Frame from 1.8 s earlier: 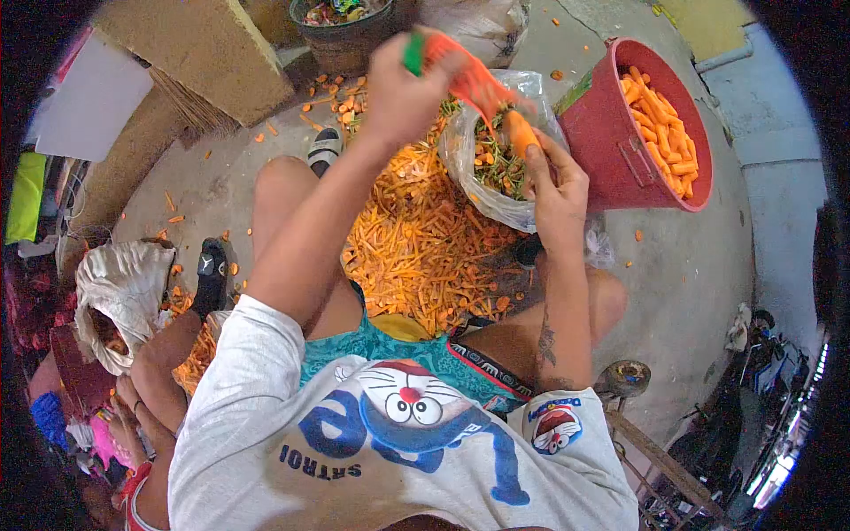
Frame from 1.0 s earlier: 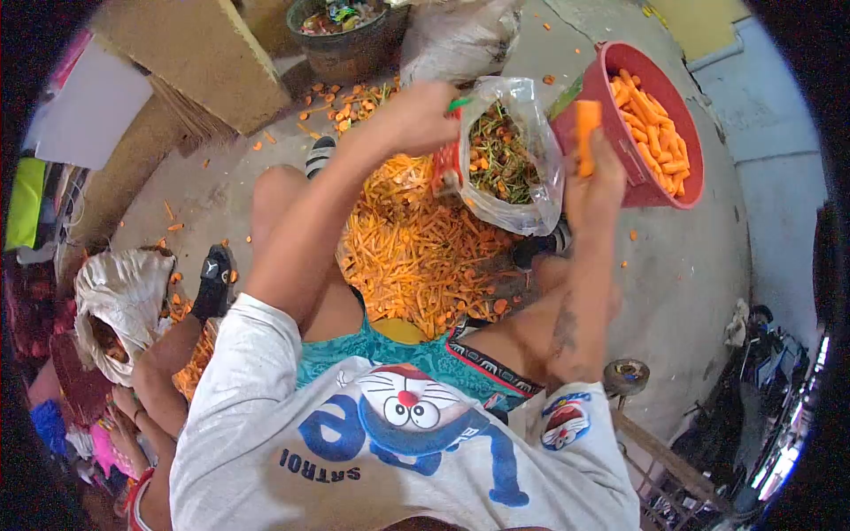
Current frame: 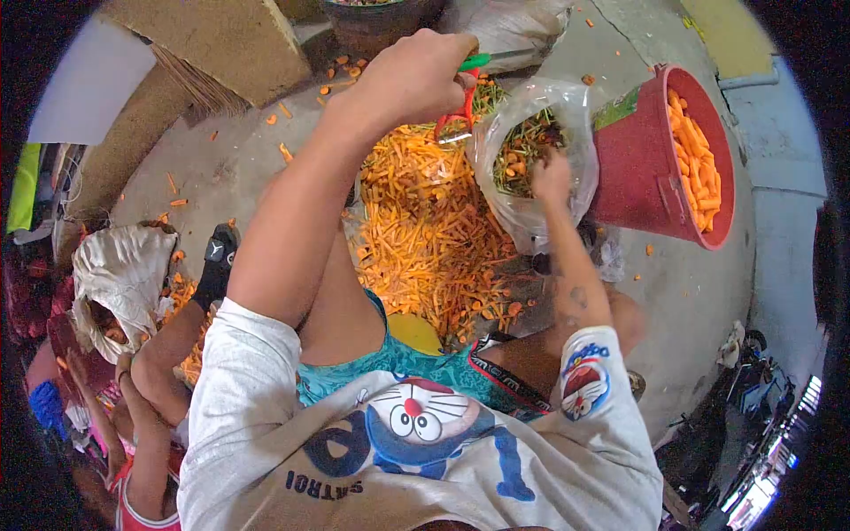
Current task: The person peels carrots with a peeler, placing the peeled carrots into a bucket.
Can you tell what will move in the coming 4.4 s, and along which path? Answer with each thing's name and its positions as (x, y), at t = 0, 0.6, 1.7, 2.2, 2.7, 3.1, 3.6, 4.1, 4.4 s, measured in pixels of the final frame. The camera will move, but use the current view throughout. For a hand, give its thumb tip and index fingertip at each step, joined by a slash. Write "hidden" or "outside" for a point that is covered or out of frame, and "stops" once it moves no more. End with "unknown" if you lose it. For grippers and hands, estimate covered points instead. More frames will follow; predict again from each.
orange-red plastic peeler: (460, 109) (461, 119) (575, 105) (600, 143) (577, 99) (590, 130) (613, 193) (572, 98) (576, 104)
green-handled knife: (489, 58) (493, 66) (542, 43) (578, 82) (537, 48) (555, 74) (588, 121) (522, 47) (528, 51)
medium carrot: hidden hidden (622, 191) (604, 213) (608, 205) (609, 209) (615, 222) stops
left hand: (461, 81)/(458, 65) (470, 85)/(467, 67) (579, 91)/(561, 87) (604, 129)/(595, 114) (582, 87)/(576, 84) (593, 110)/(580, 104) (622, 151)/(615, 135) (577, 82)/(561, 76) (589, 101)/(577, 95)
right hand: (541, 160)/(543, 148) (561, 166)/(565, 157) (644, 194)/(622, 168) (627, 195)/(605, 174) (631, 202)/(609, 173) (629, 200)/(605, 172) (636, 202)/(613, 180) (636, 212)/(609, 192) (638, 213)/(614, 200)

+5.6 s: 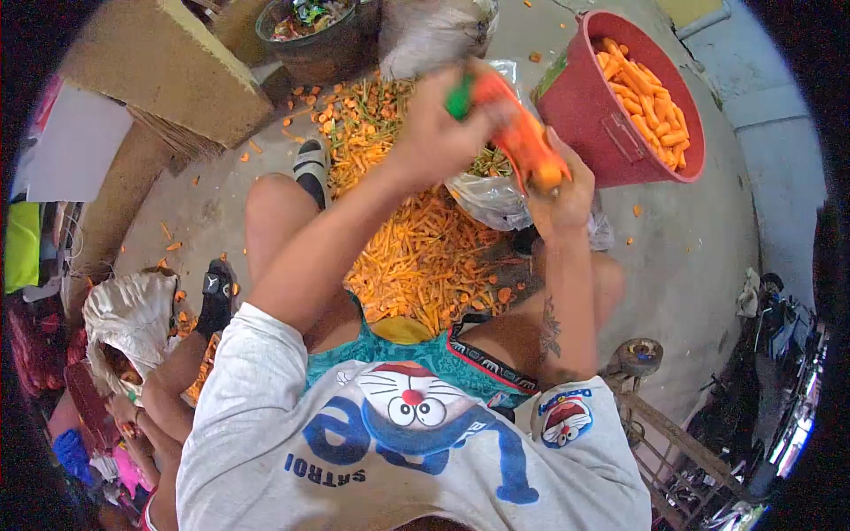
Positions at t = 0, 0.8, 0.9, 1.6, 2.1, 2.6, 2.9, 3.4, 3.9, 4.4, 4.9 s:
orange-red plastic peeler: (515, 127) (474, 141) (486, 172) (466, 180) (431, 105) (391, 110) (381, 106) (383, 111) (420, 133) (409, 123) (478, 93)
green-handled knife: (462, 90) (479, 97) (506, 122) (497, 123) (432, 63) (406, 60) (391, 56) (397, 60) (448, 81) (411, 69) (427, 49)
medium carrot: (542, 159) (540, 139) (531, 141) (527, 141) hidden hidden hidden hidden hidden hidden hidden
long carrot: hidden hidden hidden hidden hidden hidden hidden hidden (492, 143) (502, 110) (528, 145)
left hand: (504, 91)/(491, 81) (475, 111)/(469, 94) (482, 132)/(483, 112) (473, 136)/(475, 118) (425, 88)/(416, 70) (383, 85)/(378, 66) (375, 79)/(368, 65) (379, 81)/(376, 66) (426, 103)/(421, 81) (406, 92)/(401, 80) (476, 75)/(466, 77)
right hand: (558, 133)/(520, 119) (560, 132)/(527, 126) (552, 131)/(516, 125) (527, 130)/(516, 142) (539, 79)/(529, 81) (481, 197)/(485, 192) (526, 161)/(530, 145) (523, 154)/(533, 145) (484, 112)/(493, 110) (547, 112)/(543, 102) (545, 123)/(513, 109)

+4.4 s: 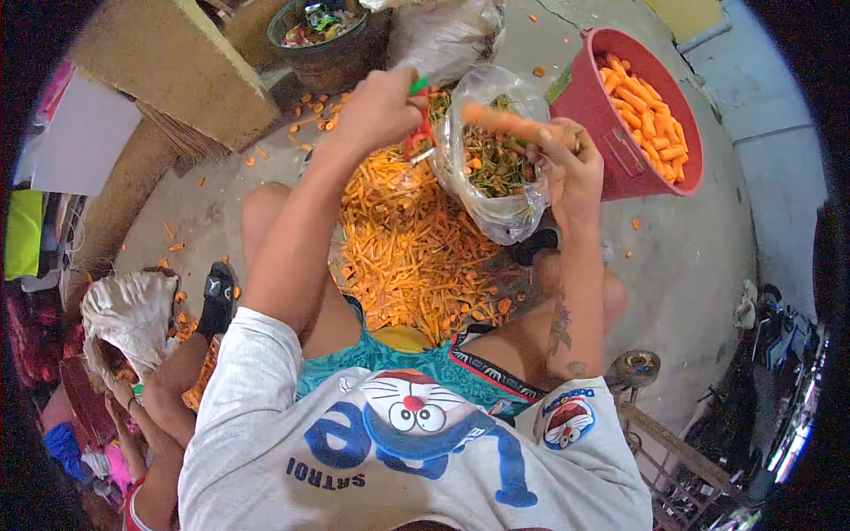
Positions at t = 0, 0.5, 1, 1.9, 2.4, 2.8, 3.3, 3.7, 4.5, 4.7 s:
orange-red plastic peeler: (421, 134) (490, 109) (520, 147) (443, 59) (435, 58) (433, 63) (518, 158) (505, 137) (517, 158) (408, 41)
green-handled knife: (425, 82) (443, 64) (477, 100) (376, 41) (372, 40) (369, 48) (467, 120) (449, 99) (461, 127) (341, 28)
long carrot: (511, 125) (535, 159) (537, 170) (524, 144) (526, 140) (524, 142) (526, 141) (529, 139) (530, 140) (518, 149)
left hand: (419, 105)/(415, 92) (489, 91)/(479, 92) (502, 104)/(487, 91) (428, 39)/(419, 37) (426, 46)/(413, 39) (426, 49)/(416, 45) (521, 137)/(508, 124) (473, 93)/(461, 89) (482, 110)/(469, 99) (399, 25)/(388, 26)
right hand: (554, 128)/(550, 118) (552, 138)/(522, 125) (553, 135)/(523, 128) (551, 148)/(516, 137) (554, 148)/(519, 133) (549, 143)/(514, 129) (552, 130)/(525, 121) (549, 136)/(522, 123) (558, 131)/(529, 122) (547, 154)/(509, 137)

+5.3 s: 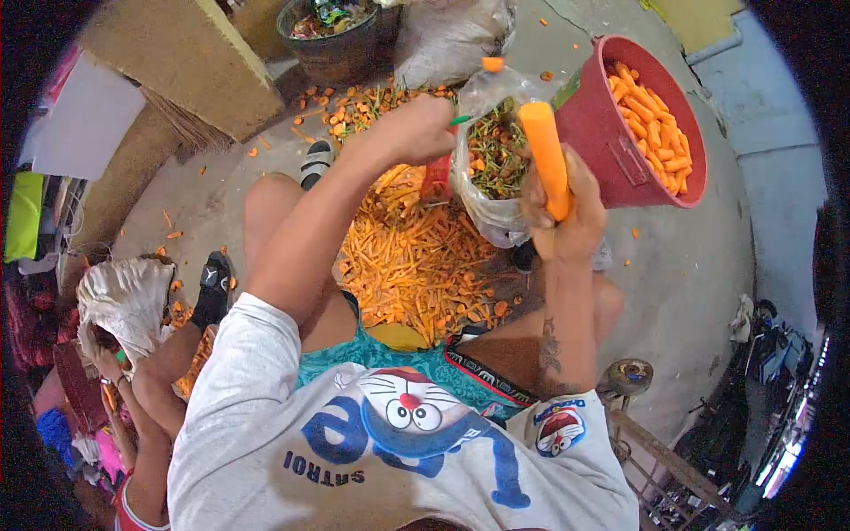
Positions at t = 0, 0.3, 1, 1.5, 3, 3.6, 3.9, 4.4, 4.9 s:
orange-red plastic peeler: (437, 175) (472, 155) (415, 165) (399, 156) (468, 90) (516, 152) (497, 118) (484, 99) (422, 46)
green-handled knife: (466, 118) (489, 115) (446, 104) (436, 94) (419, 48) (471, 101) (442, 79) (423, 62) (354, 31)
long tapered carrot: hidden hidden hidden hidden (531, 142) (536, 165) (532, 141) (530, 171) (522, 152)
left hand: (449, 140)/(437, 129) (471, 129)/(468, 111) (422, 123)/(420, 111) (411, 114)/(406, 105) (467, 72)/(460, 72) (492, 98)/(483, 89) (490, 97)/(481, 89) (479, 92)/(469, 78) (413, 33)/(404, 32)
right hand: (572, 161)/(540, 145) (558, 139)/(539, 138) (675, 128)/(650, 111) (521, 201)/(525, 188) (549, 138)/(522, 123) (549, 140)/(521, 132) (555, 139)/(528, 127) (547, 153)/(514, 136) (550, 159)/(509, 130)

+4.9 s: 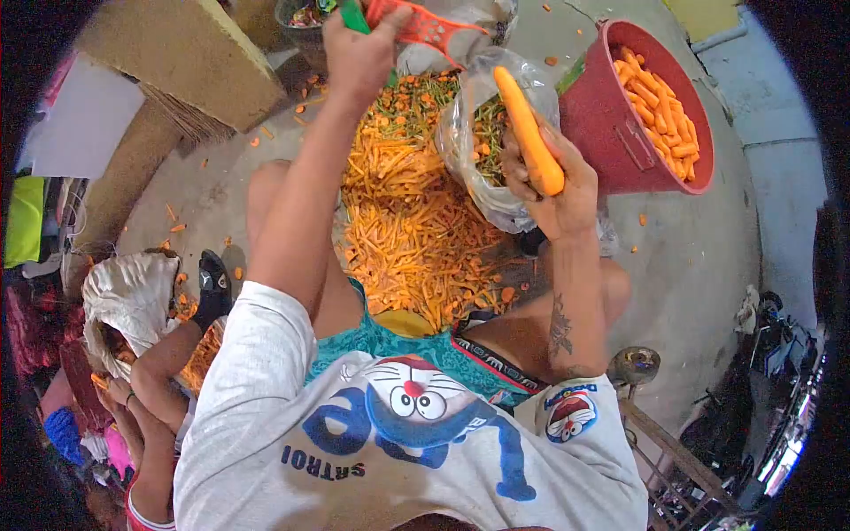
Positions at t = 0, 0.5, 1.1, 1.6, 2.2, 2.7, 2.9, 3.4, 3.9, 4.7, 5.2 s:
orange-red plastic peeler: (424, 27) (513, 109) (445, 37) (457, 55) (534, 142) (485, 137) (448, 147) (494, 167) (458, 167) (404, 140) (401, 135)
green-handled knife: (353, 13) (453, 69) (375, 17) (391, 35) (473, 99) (492, 94) (469, 93) (515, 119) (489, 102) (436, 78) (433, 75)
long tapered carrot: (529, 131) (549, 120) (539, 135) (543, 127) (543, 123) (534, 122) (543, 148) (543, 127) (560, 137) hidden hidden
left hand: (414, 13)/(404, 13) (484, 64)/(469, 58) (435, 22)/(422, 21) (450, 41)/(437, 39) (530, 116)/(517, 108) (478, 108)/(470, 91) (447, 114)/(438, 99) (501, 132)/(498, 110) (466, 124)/(455, 118) (415, 96)/(406, 85) (410, 93)/(403, 82)
right hand: (558, 138)/(515, 109) (570, 121)/(539, 108) (569, 134)/(532, 117) (572, 133)/(536, 124) (573, 124)/(542, 115) (563, 126)/(530, 115) (573, 139)/(519, 118) (543, 127)/(537, 135) (571, 141)/(553, 142) (534, 175)/(540, 162) (535, 165)/(547, 162)

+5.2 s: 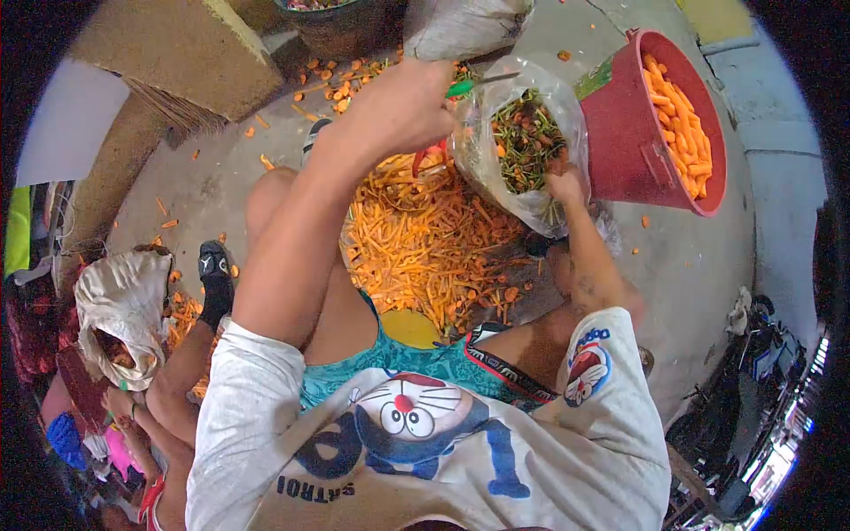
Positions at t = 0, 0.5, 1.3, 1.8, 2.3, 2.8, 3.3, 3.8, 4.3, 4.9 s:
orange-red plastic peeler: (430, 153) (533, 112) (496, 67) (569, 180) (515, 79) (582, 197) (506, 83) (575, 190) (524, 93) (547, 135)
green-handled knife: (471, 85) (477, 40) (434, 26) (518, 121) (445, 36) (540, 139) (441, 39) (525, 138) (459, 48) (491, 77)
thick carrot with green stems: hidden (577, 162) (573, 188) (579, 197) (578, 191) (586, 206) (575, 196) (585, 192) (579, 195) (581, 202)
left hand: (444, 105)/(435, 89) (539, 90)/(519, 86) (491, 49)/(482, 48) (554, 124)/(539, 106) (520, 68)/(504, 62) (587, 173)/(578, 155) (507, 60)/(493, 53) (559, 136)/(549, 123) (535, 89)/(523, 76) (552, 119)/(536, 104)
right hand: (550, 171)/(561, 168) (595, 141)/(572, 131) (599, 177)/(566, 159) (597, 178)/(567, 161) (599, 174)/(564, 162) (603, 173)/(566, 158) (597, 179)/(567, 167) (604, 174)/(573, 156) (602, 177)/(567, 162) (602, 180)/(568, 171)

